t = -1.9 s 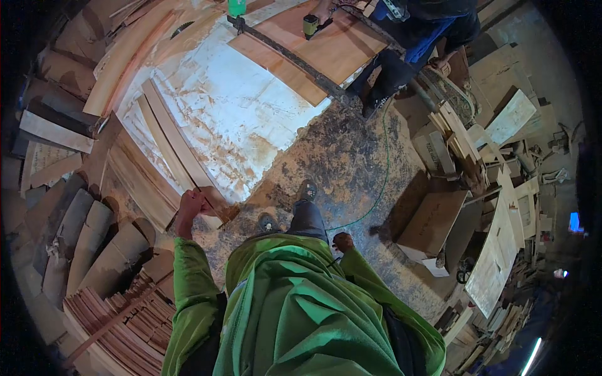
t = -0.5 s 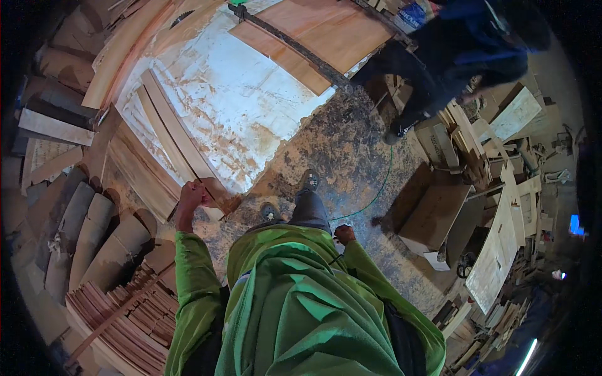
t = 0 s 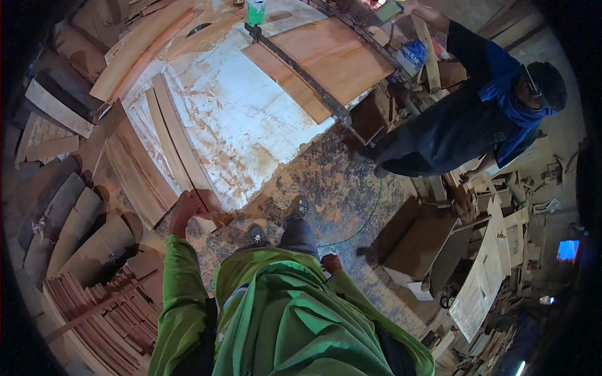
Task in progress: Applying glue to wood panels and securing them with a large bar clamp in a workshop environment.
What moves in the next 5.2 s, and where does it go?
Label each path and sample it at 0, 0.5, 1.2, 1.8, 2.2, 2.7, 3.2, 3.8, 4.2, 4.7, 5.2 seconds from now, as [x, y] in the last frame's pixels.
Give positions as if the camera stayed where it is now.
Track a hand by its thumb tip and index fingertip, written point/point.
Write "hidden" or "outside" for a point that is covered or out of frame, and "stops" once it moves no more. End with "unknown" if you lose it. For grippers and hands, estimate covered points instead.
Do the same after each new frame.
left hand: [200, 197]/[196, 201] [196, 200]/[195, 203] [198, 193]/[197, 197] [198, 183]/[194, 178] [198, 183]/[193, 178] [198, 185]/[192, 177] [198, 185]/[192, 176] [200, 188]/[195, 176] stops
right hand: [320, 261]/[320, 265] [326, 248]/[326, 251] [308, 265]/[310, 265] [297, 277]/[295, 278] [293, 272]/[294, 276] [289, 275]/[288, 277] [289, 271]/[287, 276] [289, 271]/[288, 272] [288, 273]/[288, 275] [291, 276]/[292, 280] [295, 276]/[297, 275]

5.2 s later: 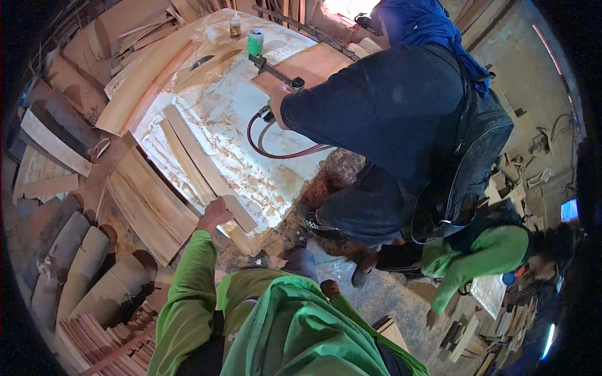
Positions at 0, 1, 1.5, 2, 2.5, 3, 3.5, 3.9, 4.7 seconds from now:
long narrow wood strip: [202, 167] [202, 167] [202, 168] [203, 172] [190, 170] [191, 172] [195, 169] [201, 170] [200, 174]
left hand: [229, 217]/[222, 207] [226, 215]/[220, 208] [226, 215]/[227, 211] [204, 186]/[191, 178] [190, 192]/[193, 177] [206, 192]/[201, 178] [222, 184]/[201, 183] [226, 195]/[212, 185] [224, 197]/[210, 190]
right hand: [322, 290]/[324, 288] [325, 287]/[327, 283] [256, 226]/[259, 220] [228, 225]/[230, 214] [267, 240]/[270, 234] [322, 303]/[323, 304] [341, 283]/[339, 286] [337, 278]/[335, 279] [321, 291]/[320, 291]

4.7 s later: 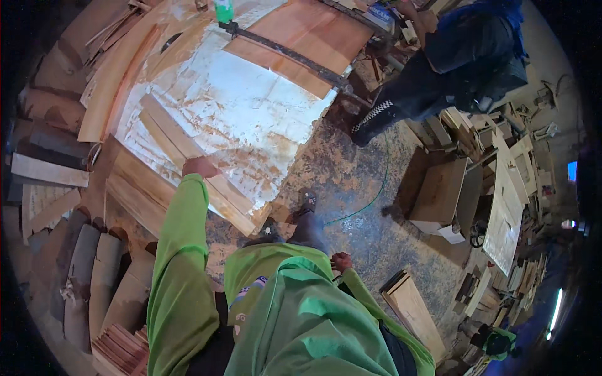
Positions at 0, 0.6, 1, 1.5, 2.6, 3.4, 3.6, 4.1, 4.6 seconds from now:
left hand: [220, 173]/[204, 168] [214, 175]/[200, 172] [207, 180]/[203, 174] [208, 181]/[192, 172] [211, 178]/[196, 179] [208, 178]/[197, 178] [209, 178]/[196, 179] [208, 190]/[181, 180] [213, 160]/[194, 154]
right hand: [333, 256]/[332, 255] [342, 245]/[341, 246] [369, 215]/[367, 216] [371, 217]/[371, 219] [375, 212]/[376, 215] [371, 209]/[373, 214] [371, 200]/[370, 202] [387, 123]/[387, 118] [373, 108]/[370, 108]

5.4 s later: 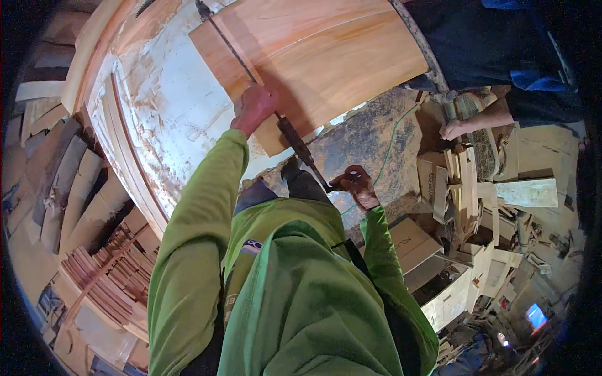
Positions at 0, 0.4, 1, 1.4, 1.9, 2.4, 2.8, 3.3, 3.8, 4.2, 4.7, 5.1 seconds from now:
left hand: [272, 95]/[249, 87] [270, 97]/[249, 94] [267, 98]/[242, 89] [269, 96]/[253, 91] [268, 98]/[263, 96] [267, 94]/[263, 94] [266, 92]/[264, 93] [260, 92]/[257, 90] [263, 96]/[261, 99] stops
right hand: [345, 181]/[347, 173] [344, 183]/[345, 177] [342, 183]/[345, 178] [342, 183]/[346, 178] [334, 186]/[342, 181] [324, 198]/[328, 189] [333, 190]/[320, 187] [311, 195]/[310, 191] [302, 184]/[312, 182] [304, 192]/[304, 185] [300, 194]/[301, 190] [304, 188]/[305, 186]

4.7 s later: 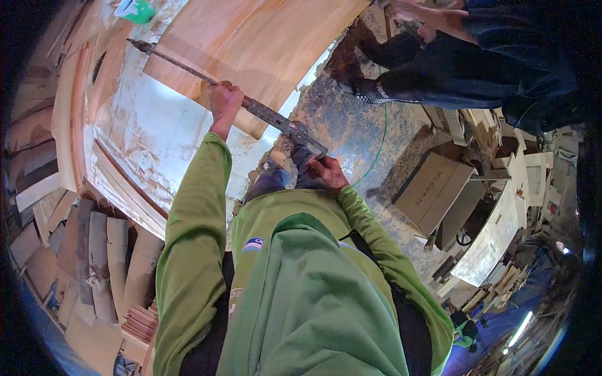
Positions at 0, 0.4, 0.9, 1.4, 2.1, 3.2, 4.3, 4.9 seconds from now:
long metal bar clamp: [232, 95] [234, 95] [234, 95] [230, 95] [230, 101] [223, 102] [177, 162] [176, 173]
left hand: [233, 89]/[231, 95] [235, 88]/[234, 93] [235, 88]/[234, 92] [235, 87]/[232, 89] [231, 91]/[228, 95] [228, 94]/[219, 95] [178, 151]/[178, 159] [185, 157]/[183, 158]
right hand: [310, 165]/[310, 161] [312, 157]/[312, 156] [338, 138]/[331, 134] [331, 155]/[332, 146] [348, 154]/[332, 145] [317, 156]/[324, 149] [275, 187]/[279, 178] [270, 196]/[268, 199]

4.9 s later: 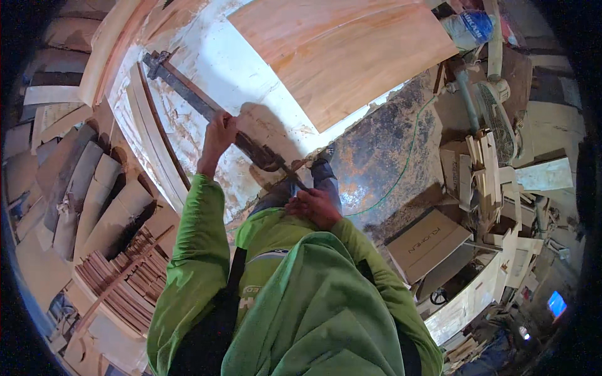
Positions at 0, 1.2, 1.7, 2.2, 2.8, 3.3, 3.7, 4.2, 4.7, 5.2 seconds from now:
left hand: [234, 118]/[230, 118] [231, 115]/[228, 116] [239, 67]/[235, 61] [242, 18]/[236, 13] [238, 21]/[234, 18] [237, 26]/[235, 19] [245, 30]/[240, 19] [241, 36]/[238, 21] [244, 33]/[242, 20] [237, 39]/[227, 24]
right hand: [303, 192]/[298, 195] [338, 134]/[345, 134] [348, 135]/[348, 131] [345, 136]/[353, 132] [347, 131]/[349, 130] [349, 135]/[351, 133] [352, 137]/[350, 136] [343, 135]/[344, 138] [351, 136]/[355, 142] [344, 142]/[343, 142]

